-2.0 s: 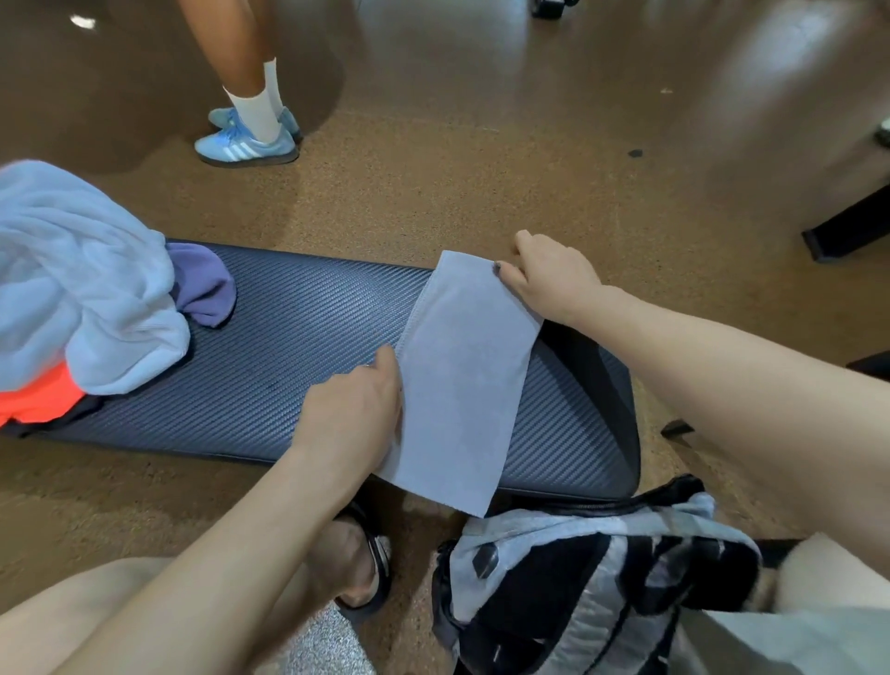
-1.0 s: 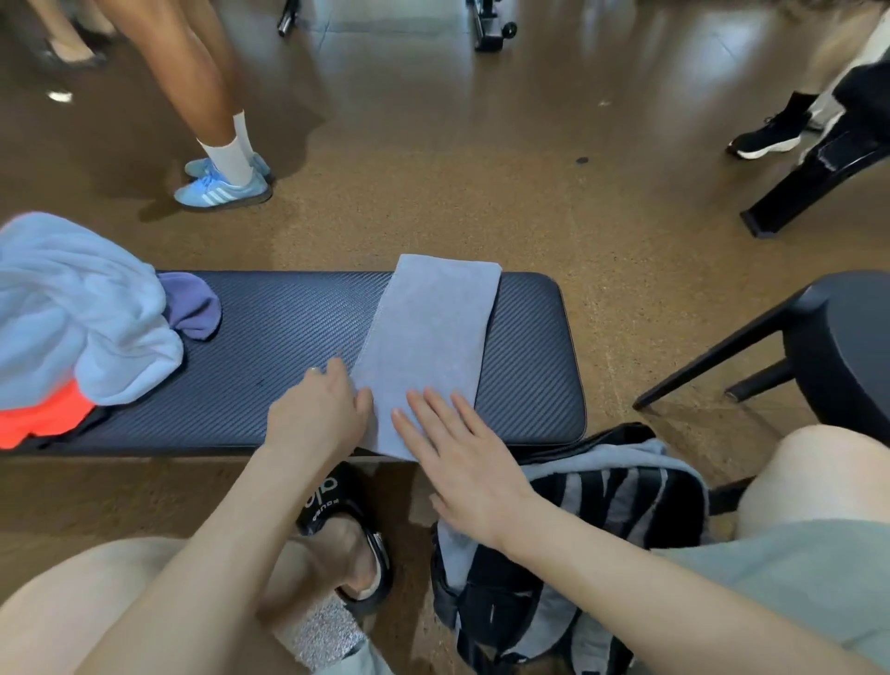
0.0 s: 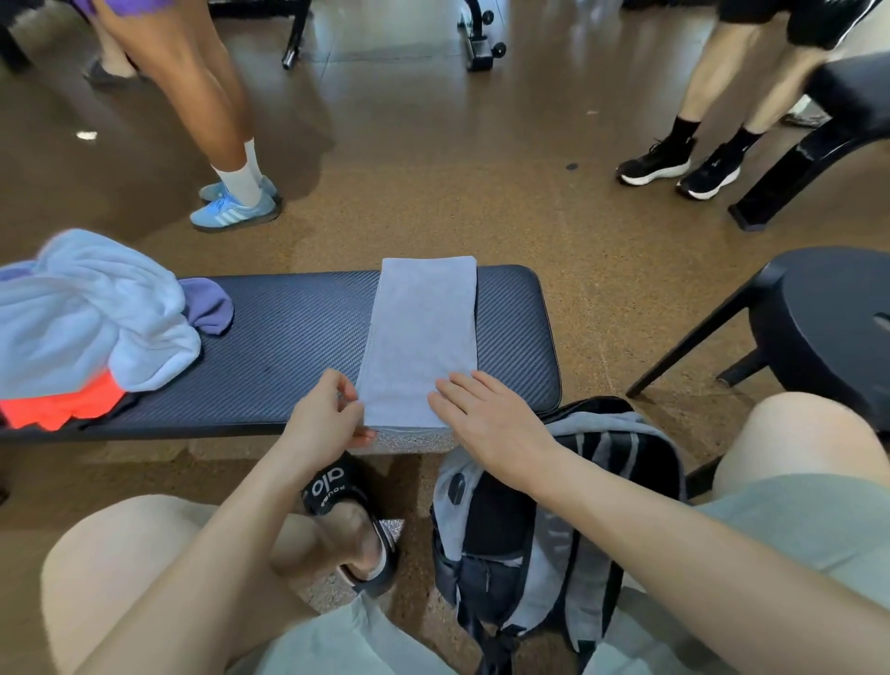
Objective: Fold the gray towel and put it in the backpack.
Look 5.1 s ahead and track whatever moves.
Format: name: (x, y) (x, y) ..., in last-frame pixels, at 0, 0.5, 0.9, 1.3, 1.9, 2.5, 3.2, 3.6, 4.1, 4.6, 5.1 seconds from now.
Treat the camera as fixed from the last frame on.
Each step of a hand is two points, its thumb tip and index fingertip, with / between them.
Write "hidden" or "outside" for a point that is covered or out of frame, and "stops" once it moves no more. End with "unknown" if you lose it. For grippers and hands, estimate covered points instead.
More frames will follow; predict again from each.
gray towel: (420, 342) (422, 347) (423, 339) (422, 337) (421, 338) (419, 335) (420, 333) (421, 332) (421, 325) (434, 374) (462, 387)
left hand: (356, 403)/(352, 400) (357, 414)/(371, 414) (376, 410)/(378, 404) (379, 364)/(364, 389) (386, 359)/(368, 375) (386, 372)/(387, 370) (385, 356)/(383, 348) (384, 349)/(370, 317) (398, 377)/(392, 351) (405, 373)/(398, 366) (462, 412)/(464, 405)
right hand: (467, 424)/(444, 395) (461, 428)/(440, 398) (459, 374)/(469, 389) (463, 351)/(482, 379) (463, 346)/(492, 368) (453, 383)/(463, 372) (466, 319)/(466, 312) (463, 323)/(473, 311) (471, 354)/(463, 334) (462, 339)/(476, 320) (469, 346)/(489, 360)

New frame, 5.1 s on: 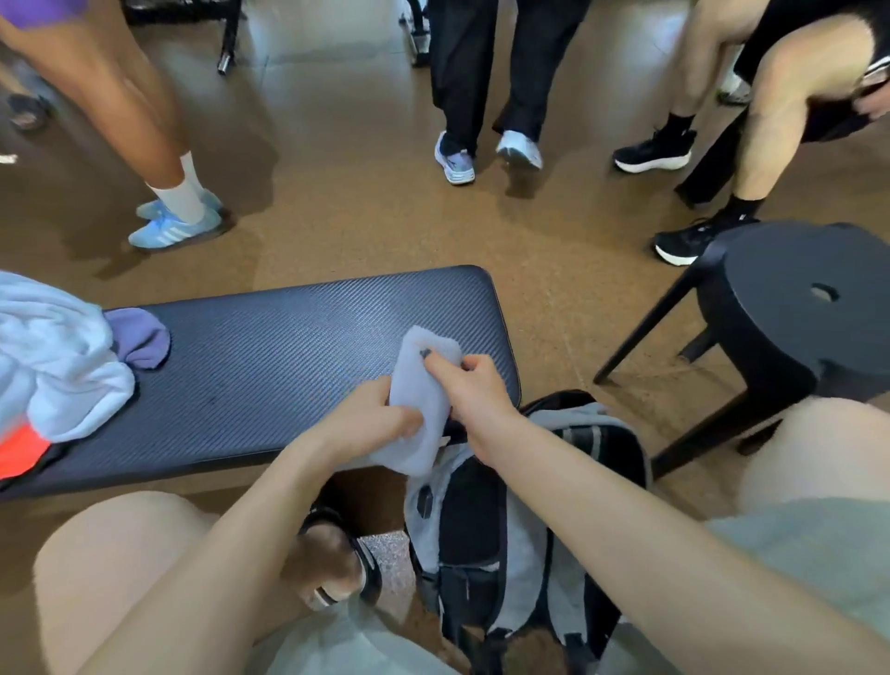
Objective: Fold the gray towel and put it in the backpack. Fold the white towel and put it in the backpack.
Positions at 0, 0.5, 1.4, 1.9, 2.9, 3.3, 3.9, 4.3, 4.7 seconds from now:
gray towel: (416, 398) (534, 380) (498, 512) hidden hidden hidden hidden hidden hidden
white towel: (53, 359) (53, 359) (53, 359) (53, 359) outside (43, 344) (254, 363) (286, 371) (340, 340)
gray and black backpack: (521, 532) (527, 542) (525, 545) (505, 548) (526, 516) stops
left hand: (416, 426)/(418, 418) (527, 484)/(499, 435) (558, 654)/(527, 592) (512, 628)/(500, 598) (135, 382)/(100, 369) (204, 332)/(191, 331) (325, 413)/(316, 382) (278, 389)/(267, 384) (225, 359)/(215, 352)
right hand: (417, 356)/(443, 366) (536, 381)/(530, 347) (534, 529)/(526, 509) (504, 515)/(499, 500) (202, 363)/(202, 343) (195, 323)/(194, 321) (402, 332)/(395, 334) (439, 346)/(447, 346) (450, 259)/(456, 267)

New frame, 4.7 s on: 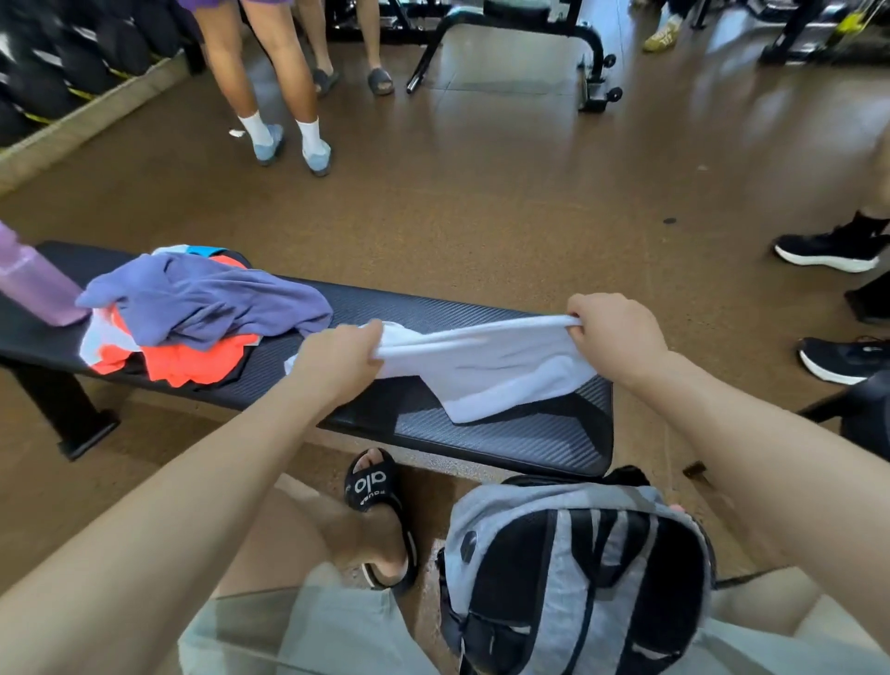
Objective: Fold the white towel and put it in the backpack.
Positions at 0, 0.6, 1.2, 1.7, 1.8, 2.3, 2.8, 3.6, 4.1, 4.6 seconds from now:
white towel: (466, 362) (468, 349) (499, 377) (507, 398) (506, 397) (500, 351) (515, 314) (499, 315) (489, 330) (490, 329)
left hand: (373, 348)/(367, 341) (473, 322)/(442, 318) (480, 376)/(479, 368) (485, 391)/(471, 385) (469, 391)/(461, 384) (433, 350)/(420, 354) (420, 345)/(416, 350) (392, 327)/(386, 330) (391, 338)/(373, 342) (387, 336)/(367, 345)
right hand: (582, 320)/(586, 329) (494, 332)/(482, 337) (504, 348)/(521, 334) (487, 371)/(485, 366) (503, 361)/(501, 363) (577, 258)/(566, 254) (615, 229)/(603, 232) (627, 269)/(614, 257) (602, 321)/(630, 322) (624, 323)/(635, 319)

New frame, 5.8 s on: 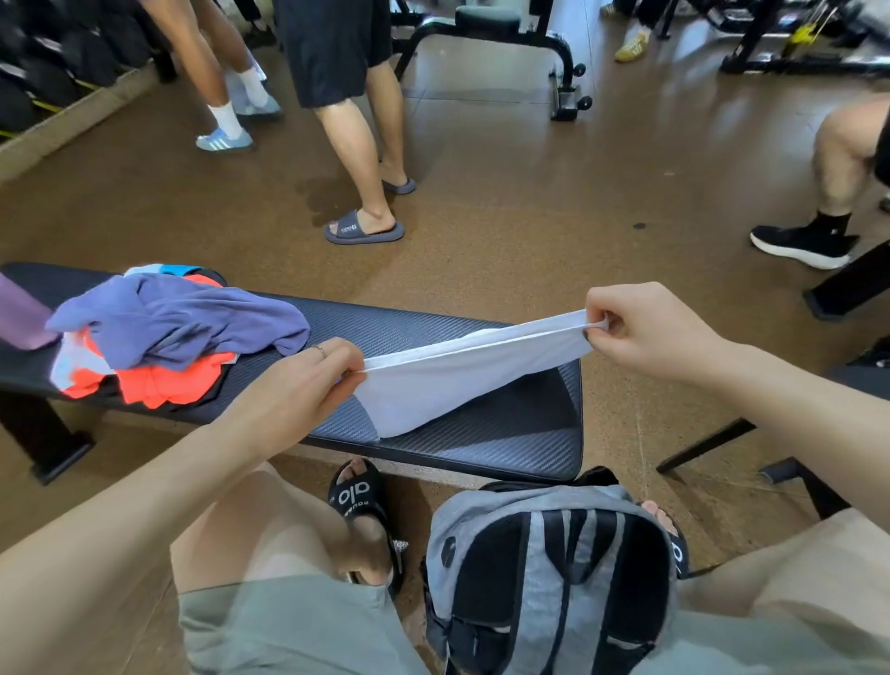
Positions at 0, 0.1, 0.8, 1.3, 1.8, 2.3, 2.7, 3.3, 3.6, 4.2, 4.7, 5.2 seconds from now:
white towel: (452, 373) (451, 374) (444, 326) (456, 269) (475, 370) (503, 345) (472, 365) (501, 355) (493, 344) (513, 341) stops
left hand: (359, 372)/(350, 377) (355, 375)/(348, 380) (313, 291)/(325, 283) (331, 185)/(335, 188) (373, 403)/(372, 404) (445, 371)/(427, 353) (450, 372)/(445, 370) (432, 382)/(430, 382) (406, 385)/(404, 380) (401, 370)/(417, 354) (402, 372)/(415, 352) (405, 374)/(407, 366)
right hand: (596, 331)/(608, 332) (593, 330)/(605, 331) (575, 276)/(581, 266) (597, 175)/(596, 182) (568, 436)/(567, 438) (448, 381)/(439, 352) (496, 357)/(467, 335) (526, 309)/(504, 311) (565, 271)/(538, 267) (589, 257)/(567, 251) (587, 259)/(563, 257) (592, 259)/(568, 259)

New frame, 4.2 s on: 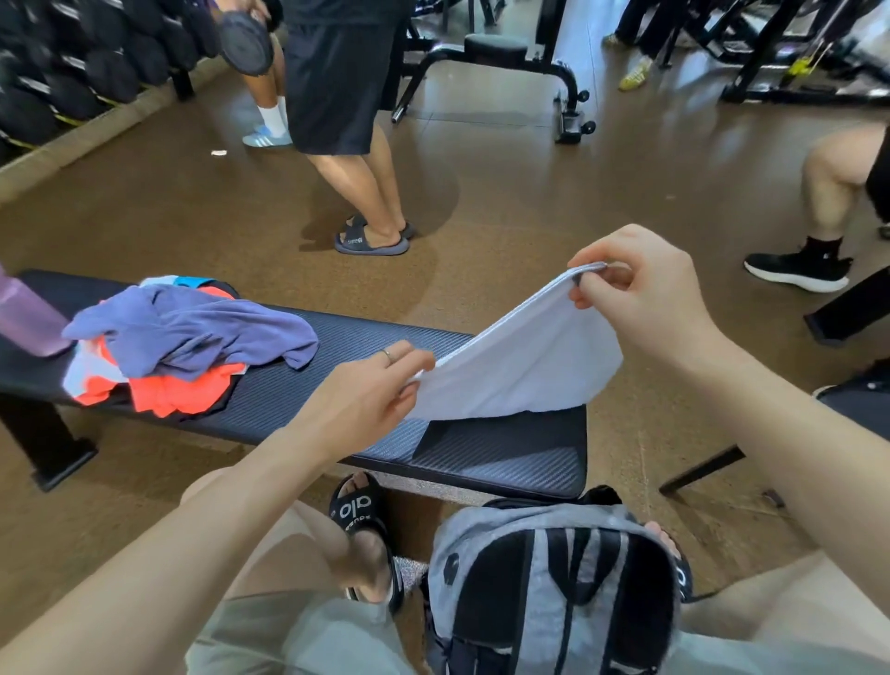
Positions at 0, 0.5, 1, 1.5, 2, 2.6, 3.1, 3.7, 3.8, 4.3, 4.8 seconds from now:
white towel: (521, 359) (517, 360) (523, 363) (523, 363) (510, 363) (474, 329) (450, 328) (463, 304) (467, 360) (466, 404) (464, 404)
left hand: (411, 384)/(426, 369) (411, 387)/(425, 367) (413, 389)/(416, 381) (418, 402)/(396, 404) (388, 380)/(376, 384) (331, 279)/(337, 265) (319, 268)/(327, 263) (341, 339)/(353, 338) (358, 395)/(364, 398) (350, 451)/(350, 452) (514, 508)/(499, 482)
right hand: (596, 279)/(575, 274) (593, 281)/(571, 279) (598, 282)/(576, 281) (598, 286)/(577, 286) (635, 296)/(610, 289) (637, 268)/(623, 266) (595, 262)/(580, 262) (571, 336)/(570, 337) (570, 399)/(564, 401) (552, 492)/(550, 495) (548, 378)/(555, 374)

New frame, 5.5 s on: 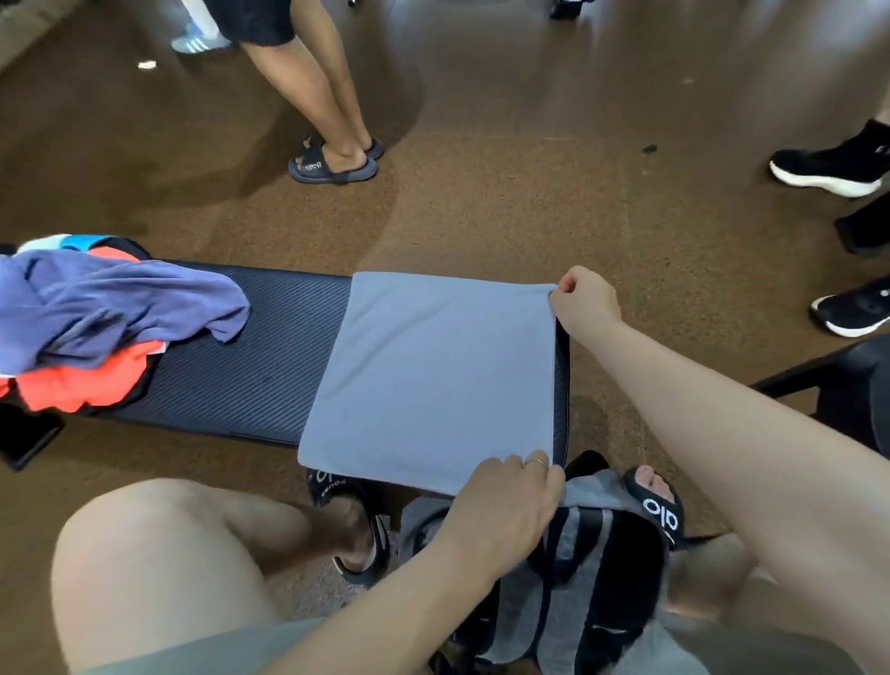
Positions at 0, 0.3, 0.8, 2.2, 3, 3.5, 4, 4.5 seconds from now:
white towel: (438, 379) (457, 388) (416, 389) (399, 391) (395, 391) (394, 393) (373, 393) (394, 383)
left hand: (499, 521)/(518, 511) (555, 514)/(545, 513) (389, 470)/(360, 476) (324, 466)/(311, 465) (317, 464)/(312, 473) (319, 467)/(317, 473) (314, 374)/(296, 389) (339, 373)/(339, 376)
right hand: (564, 297)/(564, 298) (592, 300)/(590, 297) (434, 263)/(436, 270) (393, 276)/(396, 277) (386, 274)/(398, 281) (380, 275)/(390, 280) (379, 321)/(382, 302) (387, 426)/(402, 374)

